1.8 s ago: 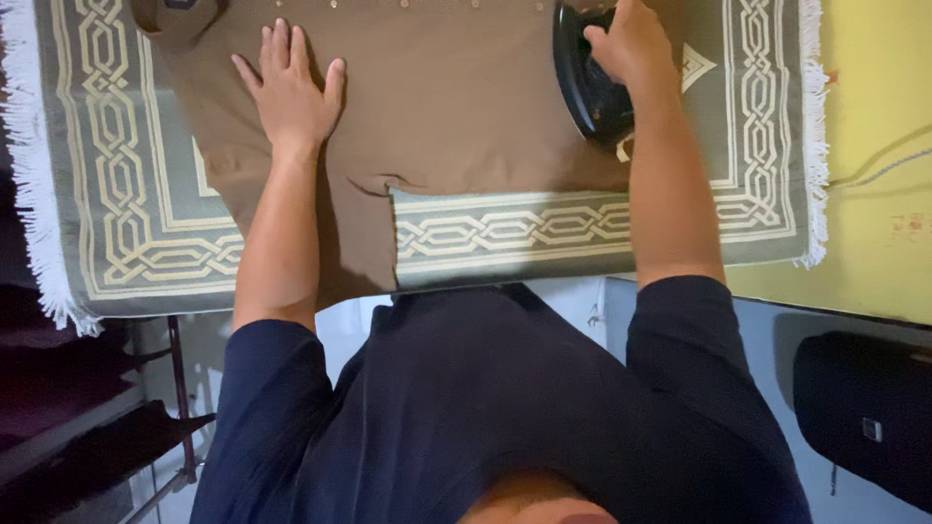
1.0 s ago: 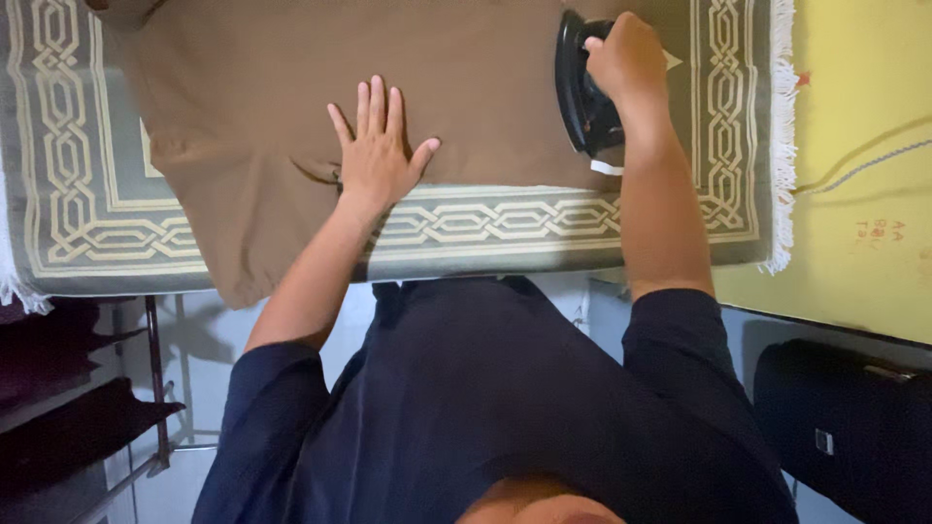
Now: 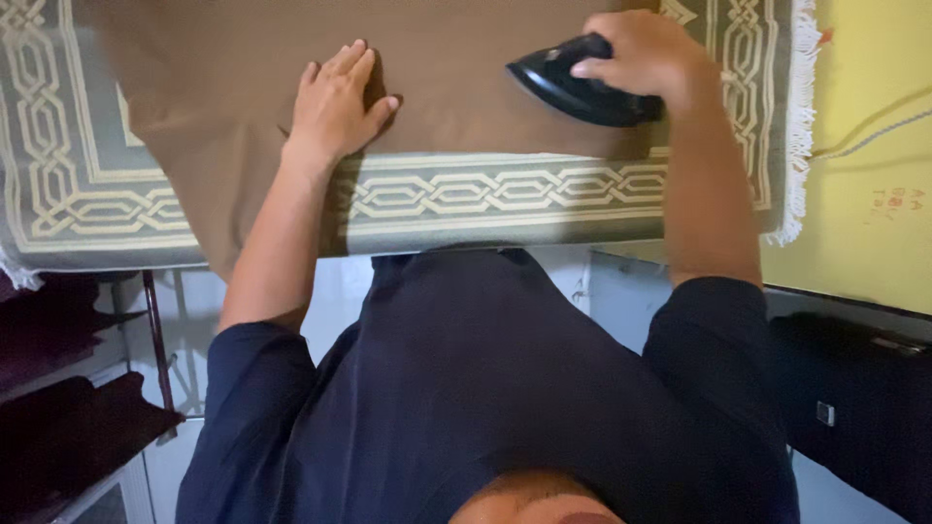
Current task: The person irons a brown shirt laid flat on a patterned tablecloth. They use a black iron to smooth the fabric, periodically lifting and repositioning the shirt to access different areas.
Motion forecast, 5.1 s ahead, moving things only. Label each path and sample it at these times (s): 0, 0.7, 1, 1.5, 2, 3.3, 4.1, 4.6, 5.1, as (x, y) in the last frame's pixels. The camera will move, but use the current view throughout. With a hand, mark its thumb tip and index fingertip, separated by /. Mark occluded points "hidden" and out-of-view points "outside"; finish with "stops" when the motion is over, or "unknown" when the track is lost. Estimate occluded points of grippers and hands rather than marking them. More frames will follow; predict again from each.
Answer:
black clothes iron: (582, 83) (501, 119) (545, 131) (621, 136) (660, 128) (648, 37) (650, 66) (652, 85) (610, 31)
left hand: (393, 105)/(367, 52) (386, 108)/(359, 52) (389, 108)/(360, 51) (389, 102)/(357, 44) (488, 75)/(449, 21) (545, 106)/(542, 54) (580, 145)/(602, 106) (421, 70)/(421, 27) (391, 71)/(384, 28)
right hand: (581, 73)/(592, 42) (494, 123)/(503, 94) (542, 136)/(547, 103) (617, 140)/(624, 107) (660, 125)/(677, 97) (641, 7)/outside unknown

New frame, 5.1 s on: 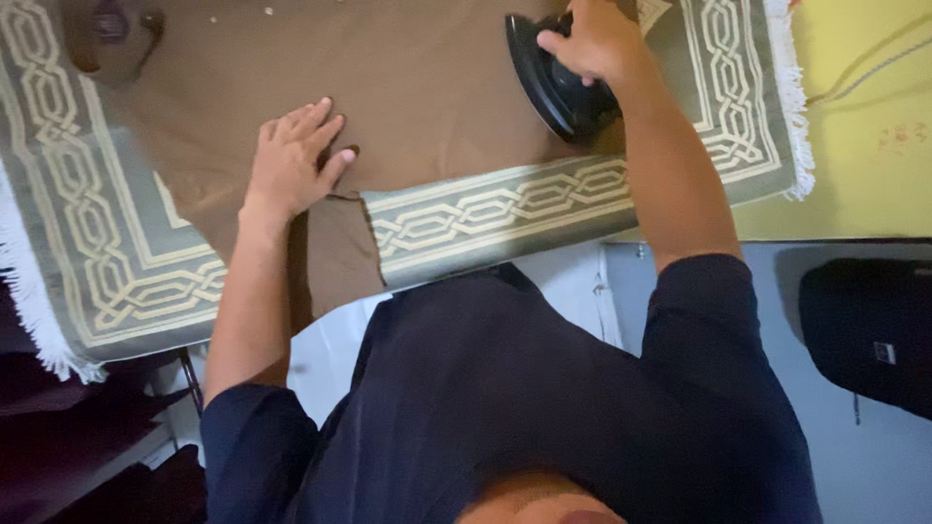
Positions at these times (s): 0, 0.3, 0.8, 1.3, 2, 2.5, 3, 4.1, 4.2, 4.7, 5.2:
black clothes iron: (561, 79) (540, 33) (544, 48) (561, 10) (533, 54) (519, 42) (515, 43) (529, 135) (538, 138) (528, 140) (656, 141)
left hand: (349, 159)/(337, 120) (351, 162)/(339, 121) (268, 79)/(247, 46) (257, 84)/(229, 54) (254, 98)/(236, 72) (256, 109)/(239, 79) (255, 109)/(239, 83) (243, 98)/(226, 73) (242, 95)/(224, 69) (250, 94)/(236, 70) (255, 89)/(238, 67)
right hand: (547, 37)/(574, 20) outside (529, 4)/outside outside (515, 14)/(545, 1) outside outside (528, 144)/(536, 116) (539, 146)/(549, 124) (528, 150)/(531, 122) (651, 143)/(659, 125)

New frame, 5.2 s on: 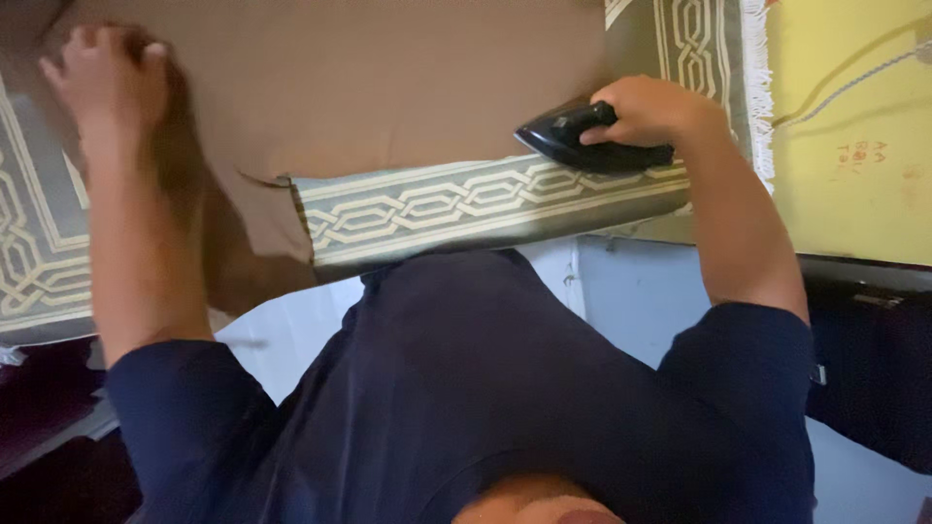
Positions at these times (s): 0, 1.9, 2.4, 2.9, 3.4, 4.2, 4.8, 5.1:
black clothes iron: (590, 140) (588, 41) (607, 113) (537, 64) (553, 6) outside (491, 60) (447, 23)
left hand: (158, 57)/(138, 31) (451, 118)/(419, 63) (458, 120)/(424, 66) (385, 72)/(337, 24) (224, 50)/outside (227, 50)/(190, 10) (228, 56)/(187, 13) (216, 53)/(175, 12)
right hand: (583, 141)/(595, 124) outside (604, 96)/(630, 73) (523, 30)/(552, 6) outside outside (468, 26)/outside outside

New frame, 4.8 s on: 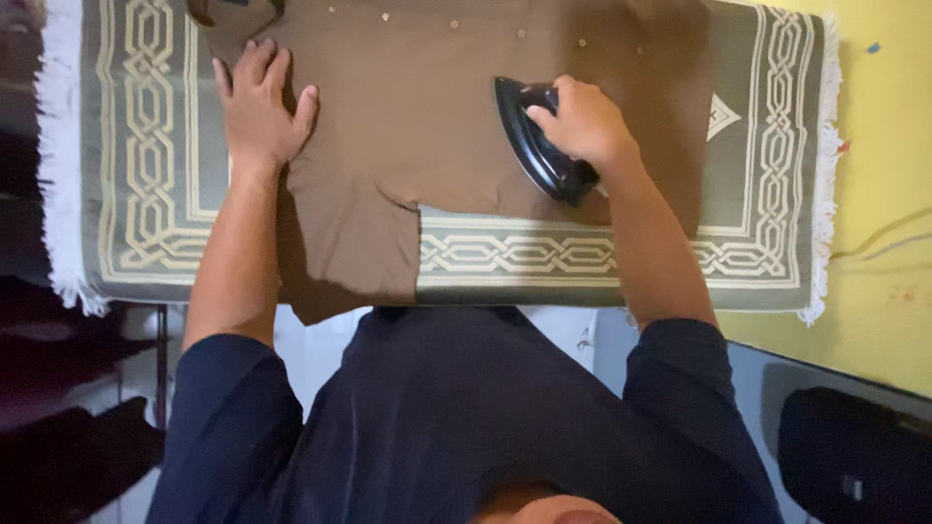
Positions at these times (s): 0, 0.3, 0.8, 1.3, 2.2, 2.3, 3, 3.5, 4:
black clothes iron: (543, 138) (510, 99) (490, 68) (482, 70) (415, 86) (414, 74) (412, 65) (405, 93) (351, 72)
left hand: (310, 93)/(285, 52) (302, 89)/(275, 50) (303, 93)/(273, 54) (299, 92)/(268, 52) (195, 23)/(174, 19) (193, 25)/(171, 19) (186, 21)/(161, 16) (184, 24)/(159, 23) (174, 24)/(151, 19)
right hand: (529, 107)/(555, 87) (499, 59)/(521, 56) (481, 22)/(511, 23) (476, 25)/(500, 43) (399, 46)/(426, 32) (398, 28)/(429, 24) (391, 19)/(423, 15) (383, 55)/(412, 48) (324, 32)/(356, 29)

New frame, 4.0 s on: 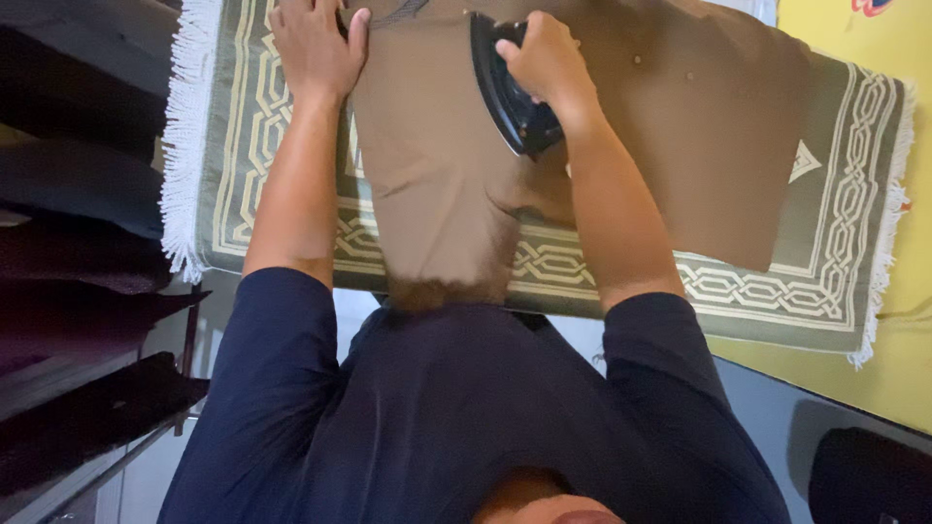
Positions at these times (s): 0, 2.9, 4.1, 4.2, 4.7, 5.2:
black clothes iron: (514, 84) (598, 180) (417, 248) (397, 232) (398, 253) (400, 249)
brown button-up shirt: (565, 128) (565, 128) (541, 142) (538, 143) (536, 149) (545, 146)
left hand: (362, 17)/(342, 9) (329, 171)/(321, 182) (381, 315)/(381, 308) (377, 312)/(377, 304) (365, 321)/(369, 310) (361, 323)/(364, 313)
right hand: (503, 44)/(529, 44) (588, 165)/(606, 143) (407, 229)/(425, 205) (386, 216)/(408, 195) (394, 250)/(409, 222) (390, 236)/(408, 210)

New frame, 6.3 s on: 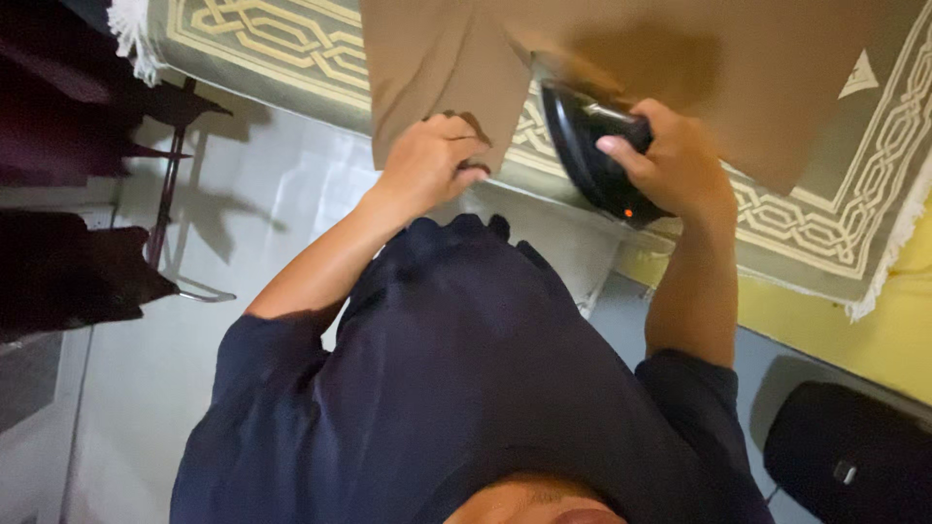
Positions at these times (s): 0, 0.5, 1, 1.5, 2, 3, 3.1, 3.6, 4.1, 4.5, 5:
black clothes iron: (601, 151) (628, 121) (498, 73) (439, 53) (430, 71) (440, 43) (449, 67) (601, 100) (660, 41) (705, 110) (652, 8)
brown button-up shirt: (612, 36) (588, 22) (603, 34) (606, 26) (603, 23) (605, 11) (607, 14) (631, 19) (621, 13) (587, 19) (583, 1)
left hand: (484, 176)/(484, 156) (512, 172)/(509, 156) (408, 146)/(381, 136) (419, 158)/(395, 149) (408, 143)/(384, 144) (402, 140)/(380, 143) (403, 139)/(386, 139) (382, 95)/(382, 74) (557, 37)/(567, 10) (493, 50)/(520, 27) (508, 60)/(529, 45)
right hand: (604, 142)/(627, 125) (632, 109)/(653, 94) (504, 46)/(519, 18) (427, 12)/outside (412, 43)/(434, 14) (427, 14)/outside (436, 33)/(455, 6) (608, 80)/(638, 63) (669, 14)/outside (710, 82)/(738, 63) outside

